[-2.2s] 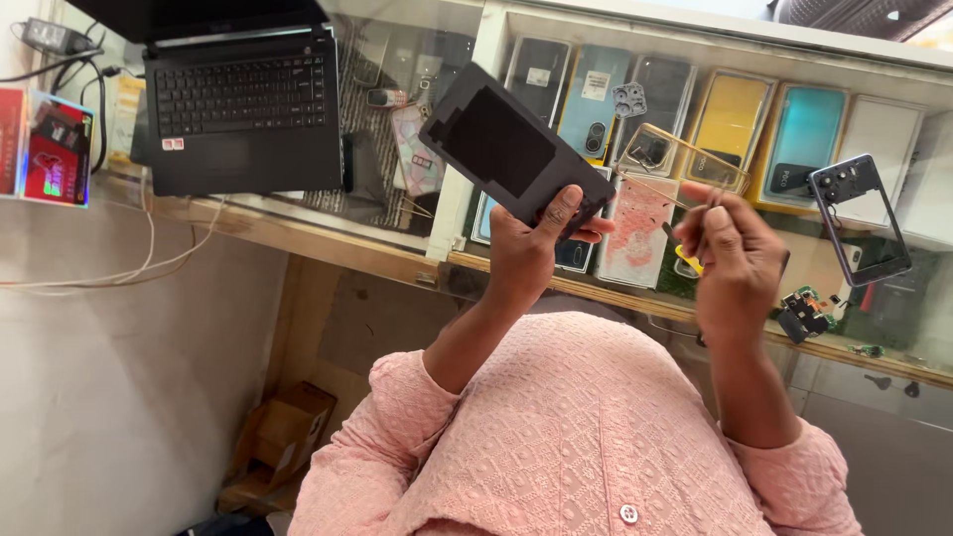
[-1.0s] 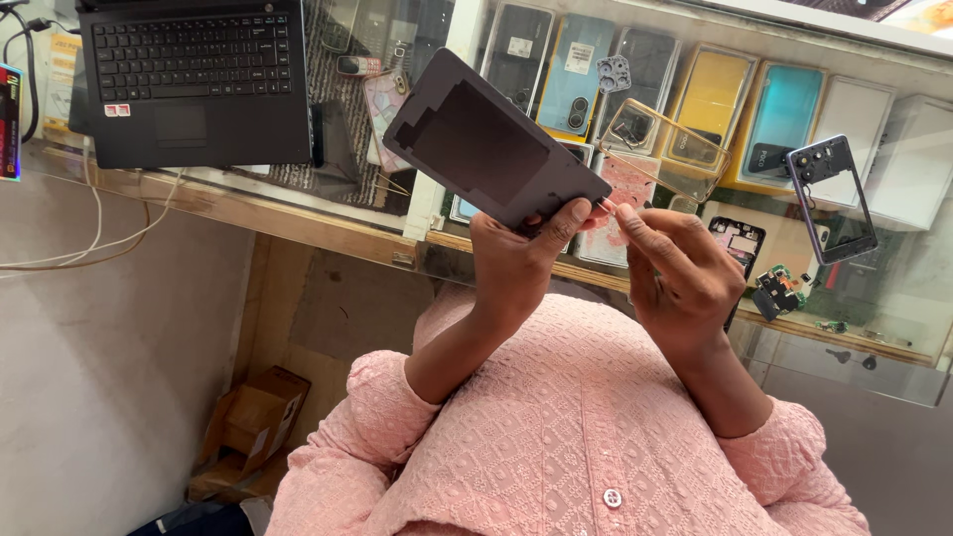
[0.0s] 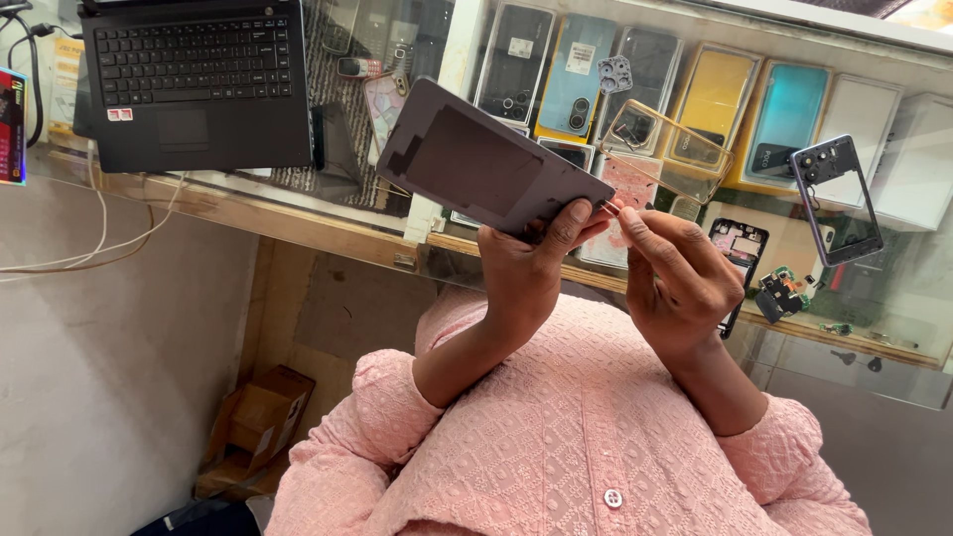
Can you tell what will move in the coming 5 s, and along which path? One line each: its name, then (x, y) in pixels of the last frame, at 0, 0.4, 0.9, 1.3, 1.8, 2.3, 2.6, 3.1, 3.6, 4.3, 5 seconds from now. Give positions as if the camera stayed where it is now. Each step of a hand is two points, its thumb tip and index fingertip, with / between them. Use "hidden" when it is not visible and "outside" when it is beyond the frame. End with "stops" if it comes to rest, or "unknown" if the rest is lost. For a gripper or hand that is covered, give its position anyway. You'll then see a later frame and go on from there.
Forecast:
dark gray phone back panel: (491, 164) (487, 174) (501, 159) (499, 154) (499, 151) (500, 153) (500, 151) (506, 154) (508, 158) (508, 145) (526, 151)
thin metal pry tool: (614, 210) (608, 212) (627, 211) (626, 199) (620, 194) (620, 192) (617, 193) (628, 198) (625, 199) (616, 194) (631, 200)
left hand: (583, 205)/(591, 194) (579, 207)/(585, 196) (593, 203)/(601, 192) (592, 195)/(600, 184) (591, 190)/(599, 182) (592, 185)/(599, 180) (591, 186)/(599, 181) (593, 190)/(603, 182) (599, 194)/(606, 186) (591, 186)/(596, 179) (605, 196)/(612, 188)
right hand: (630, 223)/(627, 209) (626, 225)/(617, 209) (642, 220)/(644, 206) (642, 211)/(641, 199) (643, 203)/(634, 194) (645, 199)/(631, 193) (642, 200)/(634, 186) (641, 208)/(642, 188) (647, 203)/(632, 196) (631, 211)/(625, 194) (639, 215)/(639, 192)

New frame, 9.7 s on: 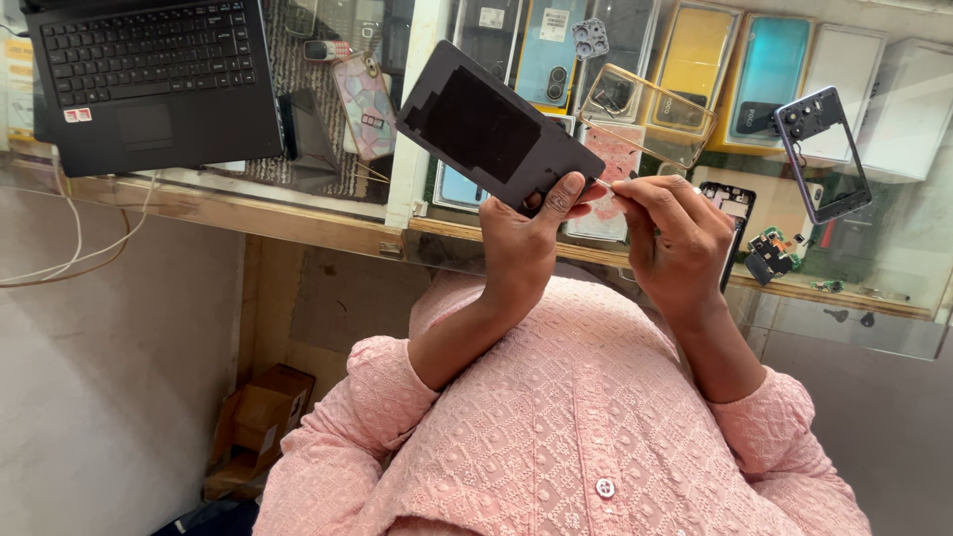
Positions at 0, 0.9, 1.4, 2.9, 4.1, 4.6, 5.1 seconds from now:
thin metal pry tool: (605, 185) (598, 183) (598, 182) (596, 195) (596, 202) (601, 208) (604, 212)
right hand: (616, 189)/(620, 182) (614, 196)/(612, 178) (617, 194)/(612, 179) (603, 206)/(602, 202) (597, 210)/(608, 199) (613, 210)/(606, 224) (612, 223)/(615, 217)

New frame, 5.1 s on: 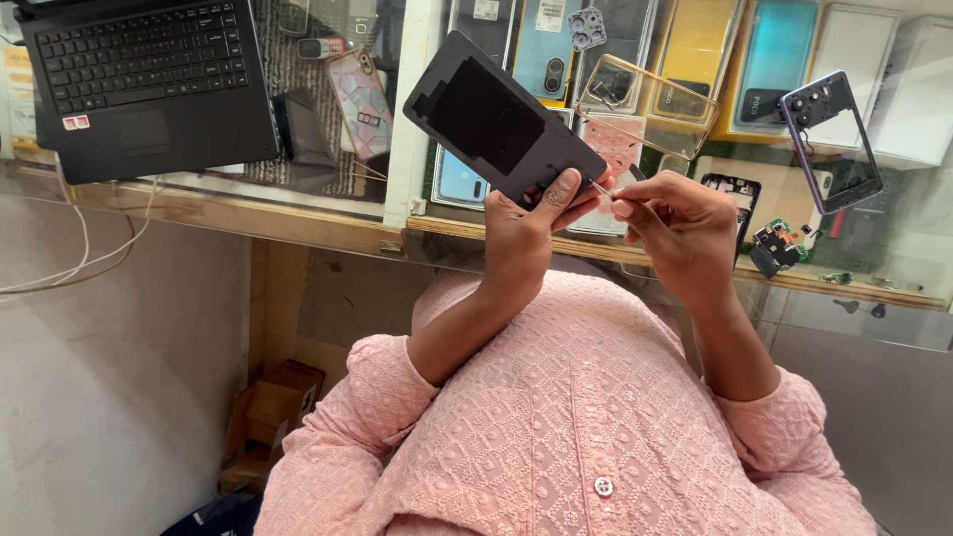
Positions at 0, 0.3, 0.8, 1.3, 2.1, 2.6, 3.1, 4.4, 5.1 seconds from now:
dark gray phone back panel: (503, 124) (500, 132) (500, 135) (499, 134) (489, 135) (497, 141) (500, 149) (504, 145) (499, 141)
left hand: (574, 172)/(591, 164) (573, 176)/(589, 169) (572, 178)/(588, 171) (575, 174)/(591, 164) (560, 170)/(578, 163) (566, 174)/(585, 166) (572, 181)/(591, 168) (572, 183)/(581, 186) (570, 176)/(582, 177)

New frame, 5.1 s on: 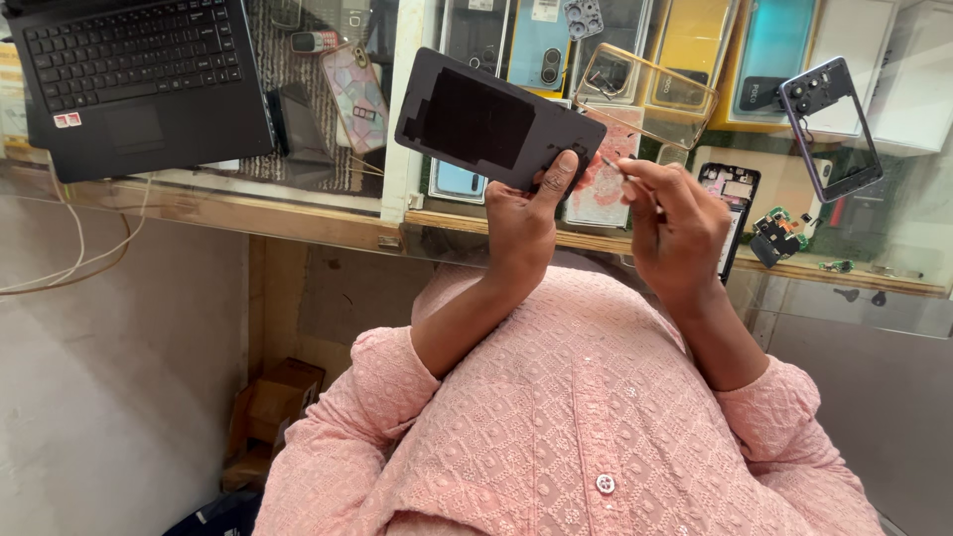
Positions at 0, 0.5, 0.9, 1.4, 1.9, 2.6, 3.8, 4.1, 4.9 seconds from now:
dark gray phone back panel: (497, 124) (502, 129) (502, 126) (501, 125) (506, 119) (504, 123) (503, 126) (505, 123) (519, 124)
thin metal pry tool: (612, 165) (605, 164) (596, 172) (594, 173) (606, 166) (592, 171) (597, 173) (591, 178) (604, 179)
left hand: (571, 159)/(584, 159) (577, 170)/(588, 162) (572, 170)/(581, 168) (568, 168)/(577, 164) (578, 167)/(588, 162) (575, 165)/(583, 166) (579, 173)/(584, 170) stops
right hand: (623, 175)/(621, 163) (626, 177)/(615, 164) (614, 181)/(604, 172) (607, 184)/(600, 170) (618, 175)/(613, 165) (607, 178)/(600, 169) (605, 179)/(603, 172) (607, 175)/(602, 175) (621, 181)/(611, 172)

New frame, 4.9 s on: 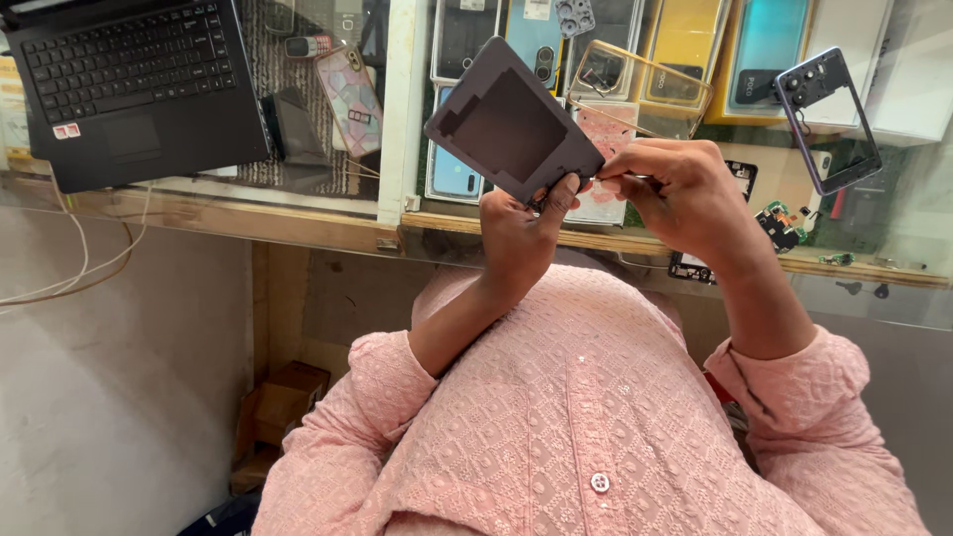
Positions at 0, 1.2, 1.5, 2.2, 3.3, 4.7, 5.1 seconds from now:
dark gray phone back panel: (512, 127) (497, 124) (499, 121) (494, 118) (499, 126) (483, 141) (483, 143)
thin metal pry tool: (599, 179) (599, 172) (596, 173) (596, 171) (593, 180) (581, 169) (581, 173)
right hand: (615, 180)/(605, 172) (611, 177)/(606, 163) (603, 181)/(602, 168) (609, 173)/(608, 170) (600, 176)/(601, 172) (593, 180)/(591, 175) (588, 180)/(589, 177)

